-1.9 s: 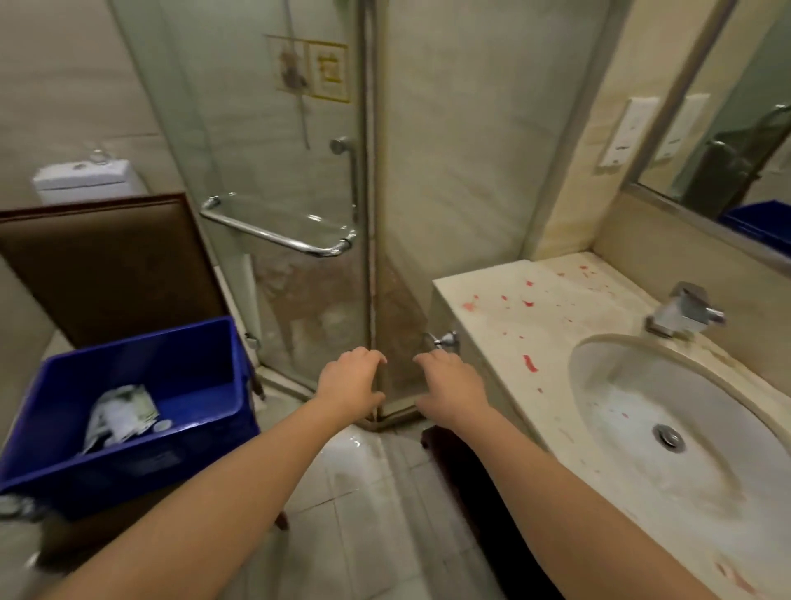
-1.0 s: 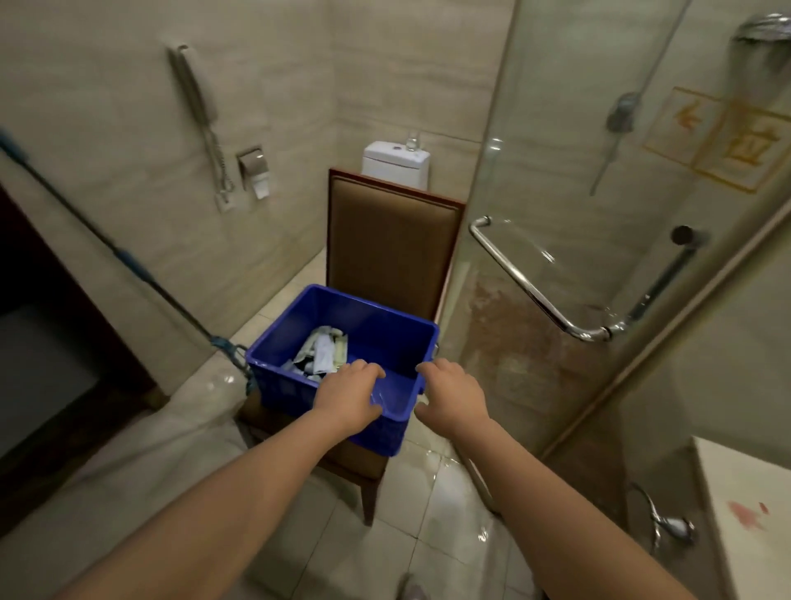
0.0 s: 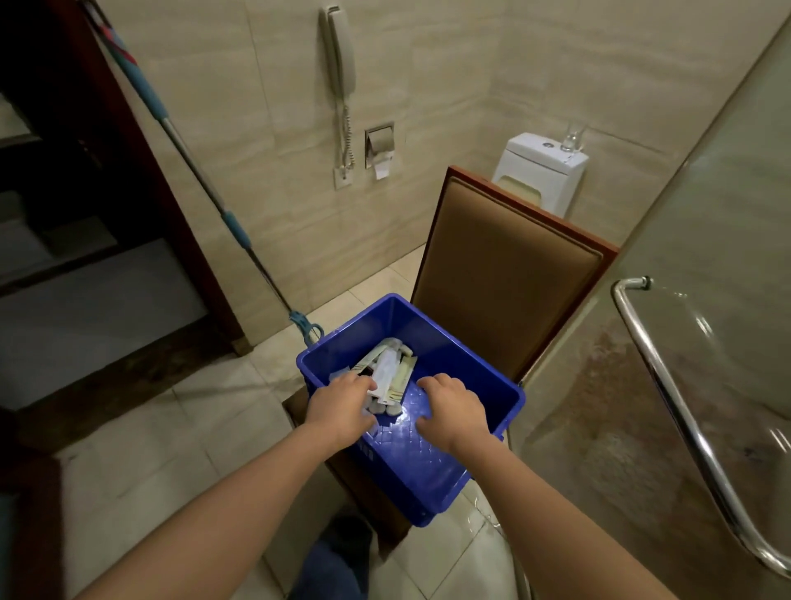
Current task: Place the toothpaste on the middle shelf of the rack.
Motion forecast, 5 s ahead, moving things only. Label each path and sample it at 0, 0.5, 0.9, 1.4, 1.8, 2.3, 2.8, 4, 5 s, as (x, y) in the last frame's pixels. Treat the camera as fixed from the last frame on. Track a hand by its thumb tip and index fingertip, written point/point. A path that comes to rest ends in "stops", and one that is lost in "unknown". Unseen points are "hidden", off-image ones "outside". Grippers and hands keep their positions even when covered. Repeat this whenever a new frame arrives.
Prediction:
white toothbrush packet: hidden hidden hidden hidden (387, 345) (376, 345) (373, 346) (439, 339) outside
white toothbrush packet: (386, 372) (386, 372) (386, 372) (386, 372) (386, 372) (385, 363) (382, 365) (447, 370) outside
left hand: (376, 413)/(377, 382) (373, 361)/(375, 343) (383, 365)/(383, 351) (388, 376)/(383, 353) (377, 363)/(382, 344) (356, 367)/(366, 344) (353, 367)/(366, 345) (436, 339)/(426, 343) outside
right hand: (421, 412)/(419, 377) (410, 365)/(414, 350) (406, 375)/(412, 365) (403, 380)/(404, 369) (402, 374)/(404, 366) (381, 370)/(392, 364) (378, 367)/(389, 366) (441, 387)/(447, 385) outside

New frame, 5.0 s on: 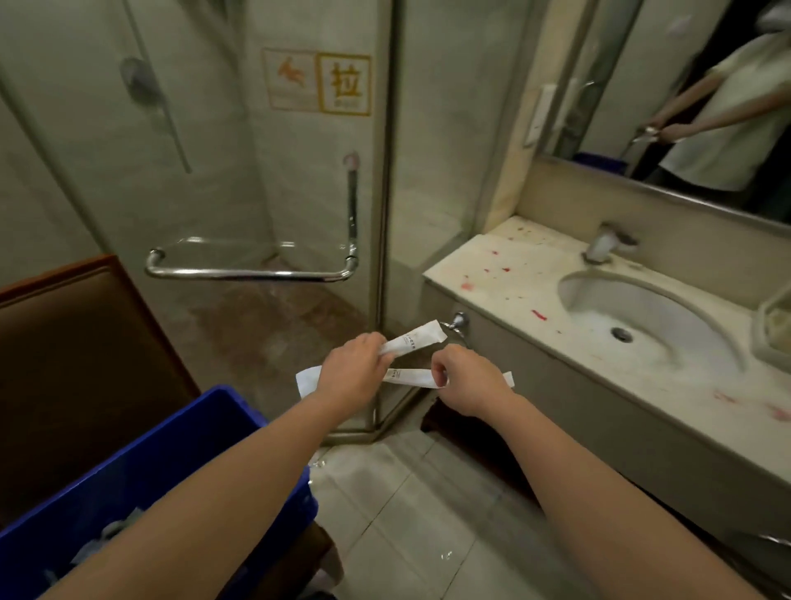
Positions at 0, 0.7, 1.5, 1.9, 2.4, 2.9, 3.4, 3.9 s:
white toothbrush packet: (377, 355) (589, 315) outside outside outside outside outside outside
white toothbrush packet: (435, 379) (680, 374) outside outside outside outside outside outside
left hand: (391, 351)/(384, 350) (610, 317)/(598, 314) outside outside outside outside outside outside
right hand: (450, 383)/(442, 385) (663, 390)/(663, 380) outside outside outside outside outside outside

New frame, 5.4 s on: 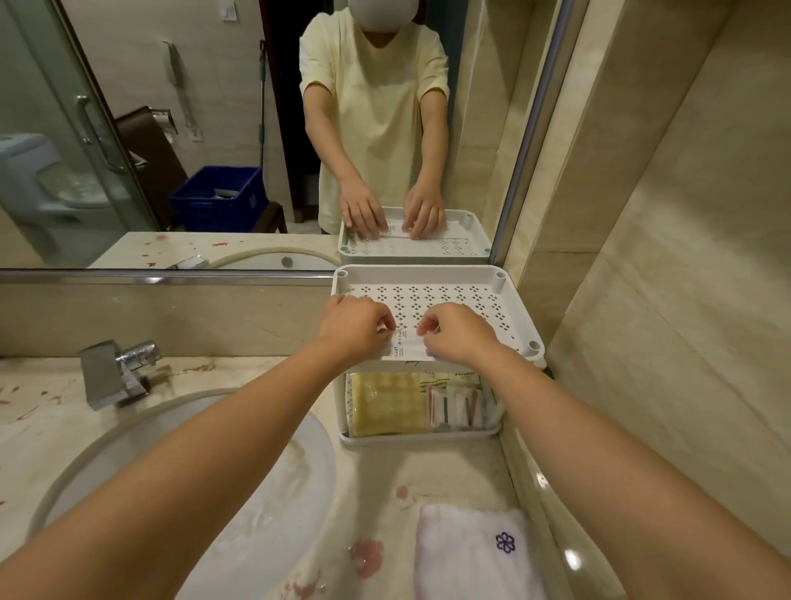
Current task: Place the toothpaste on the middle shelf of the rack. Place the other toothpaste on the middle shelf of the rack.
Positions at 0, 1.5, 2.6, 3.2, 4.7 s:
left hand: (388, 322)/(394, 321) outside unknown
right hand: (434, 339)/(417, 336) outside unknown

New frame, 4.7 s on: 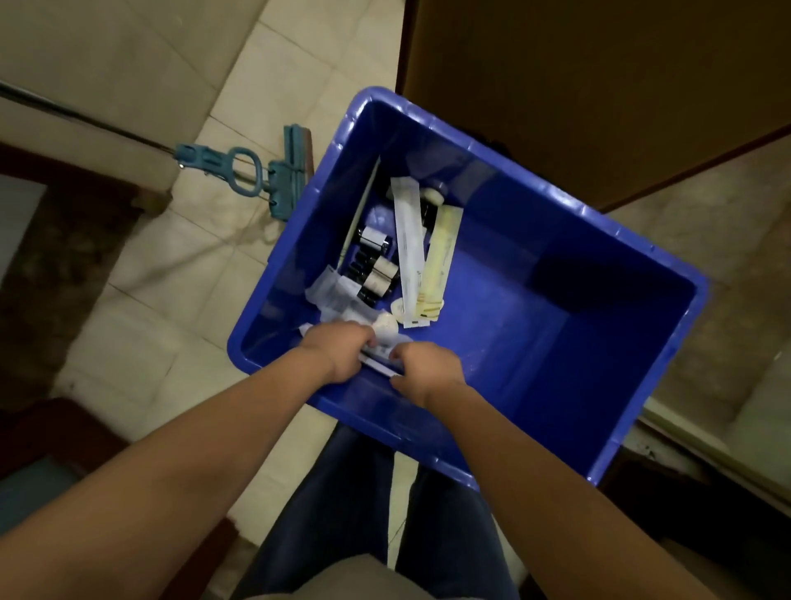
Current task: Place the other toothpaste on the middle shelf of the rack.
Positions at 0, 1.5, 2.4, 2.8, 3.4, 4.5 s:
white toothbrush packet: (371, 360) (381, 321) (396, 328) (455, 353) outside outside
white toothbrush packet: (409, 250) (410, 246) (426, 253) (541, 265) outside hidden
left hand: (357, 354)/(375, 338) (357, 319)/(367, 314) (379, 328)/(383, 326) (437, 349)/(442, 353) outside outside
right hand: (398, 373)/(395, 361) (414, 273)/(421, 251) (423, 265)/(433, 271) (528, 281)/(544, 288) outside unknown

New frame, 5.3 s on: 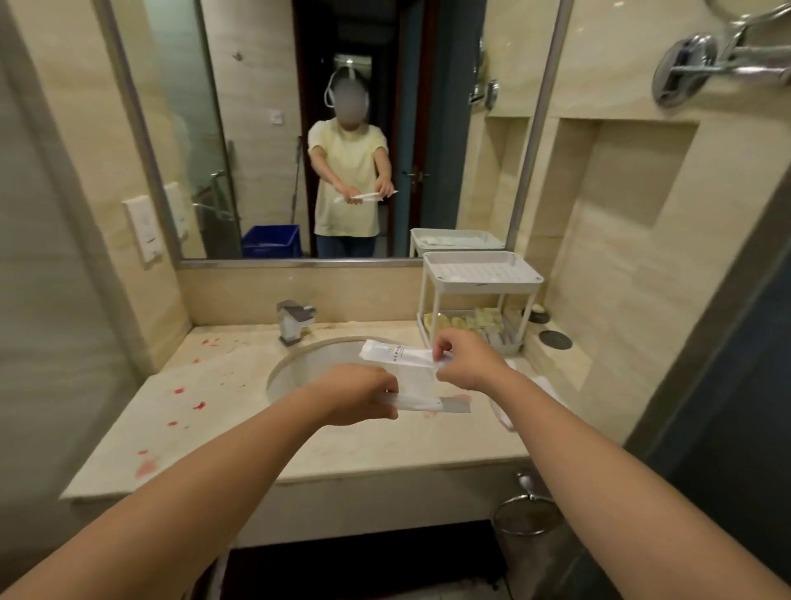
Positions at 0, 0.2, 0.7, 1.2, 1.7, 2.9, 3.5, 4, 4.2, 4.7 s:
white toothbrush packet: (402, 401) (413, 354) (443, 315) (479, 269) (487, 274) (462, 276) hidden hidden hidden hidden
white toothbrush packet: (433, 360) (443, 325) (471, 294) (498, 251) (493, 256) (465, 270) hidden hidden hidden hidden
left hand: (396, 408)/(388, 397) (409, 362)/(406, 351) (438, 319)/(438, 310) (477, 273)/(473, 266) (483, 275)/(479, 278) (451, 263)/(444, 256) (355, 309)/(340, 300) (237, 437)/(206, 426) (170, 528)/(127, 522) outside
right hand: (444, 370)/(435, 360) (450, 337)/(443, 328) (479, 303)/(472, 294) (506, 261)/(499, 254) (499, 263)/(494, 257) (467, 264)/(459, 256) (374, 311)/(359, 293) (269, 428)/(238, 400) (204, 504)/(165, 476) outside

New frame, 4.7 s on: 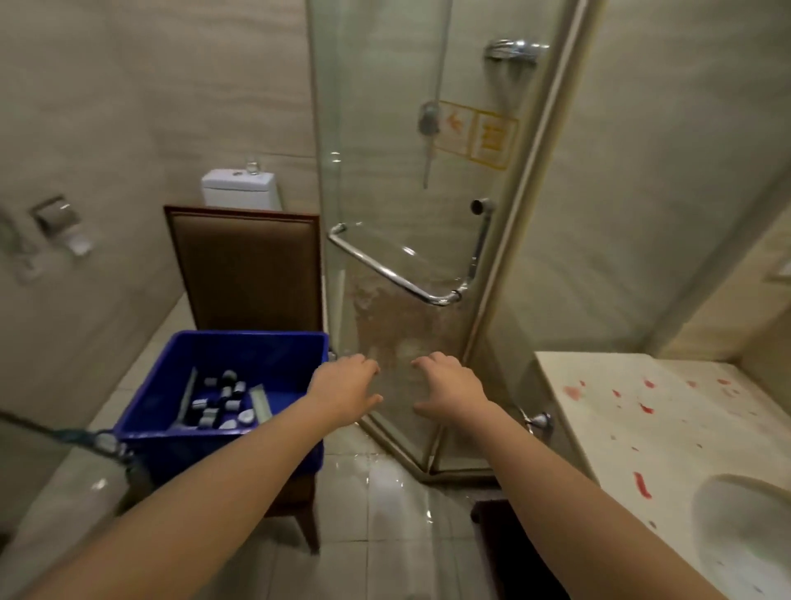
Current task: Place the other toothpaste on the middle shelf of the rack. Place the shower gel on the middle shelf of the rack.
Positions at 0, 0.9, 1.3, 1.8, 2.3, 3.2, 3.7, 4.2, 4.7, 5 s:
pale yellow toiletry packet: (261, 405) (261, 405) (261, 405) (261, 405) (261, 405) (261, 400) (259, 401) (271, 382) (296, 354) (331, 346)
pale yellow toiletry packet: (187, 396) (187, 396) (187, 396) (187, 396) (187, 396) (201, 391) (225, 391) (241, 386) (269, 352) (303, 335)
left hand: (386, 392)/(379, 364) (271, 374)/(254, 360) (248, 375)/(230, 363) (208, 363)/(196, 354) (210, 387)/(199, 379) (207, 402)/(198, 390) (208, 402)/(214, 391) (230, 381)/(225, 366) (268, 339)/(264, 343) (301, 329)/(296, 331)
right hand: (411, 403)/(413, 359) (304, 365)/(282, 341) (280, 365)/(263, 345) (242, 359)/(239, 344) (245, 382)/(250, 374) (266, 404)/(263, 397) (266, 401)/(265, 397) (272, 380)/(273, 378) (286, 353)/(294, 351) (321, 348)/(333, 339)

